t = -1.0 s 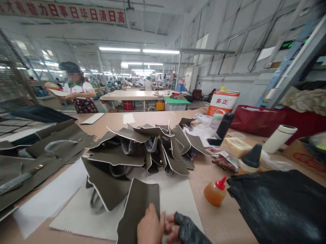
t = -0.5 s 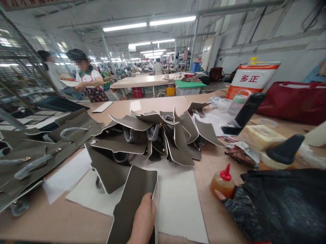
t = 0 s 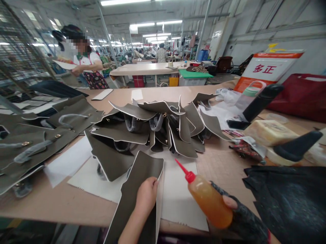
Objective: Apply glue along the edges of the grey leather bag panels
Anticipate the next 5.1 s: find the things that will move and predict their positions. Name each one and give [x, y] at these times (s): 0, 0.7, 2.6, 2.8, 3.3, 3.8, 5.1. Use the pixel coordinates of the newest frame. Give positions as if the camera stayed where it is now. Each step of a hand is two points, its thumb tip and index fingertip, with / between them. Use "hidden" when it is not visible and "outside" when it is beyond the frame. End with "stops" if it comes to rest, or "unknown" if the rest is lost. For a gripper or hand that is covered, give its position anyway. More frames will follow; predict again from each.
grey leather bag panel: [138, 200] [137, 204] [137, 205] [137, 205] [137, 205] [136, 204] [140, 206]
amber glue bottle with red nozzle: hidden [193, 184] [191, 199] [192, 208] [195, 230] [195, 237] [220, 176]
left hand: [156, 183]/[159, 187] [156, 183]/[160, 181] [157, 182]/[160, 180] [157, 182]/[160, 180] [158, 182]/[160, 181] [158, 182]/[160, 180] [132, 196]/[125, 193]

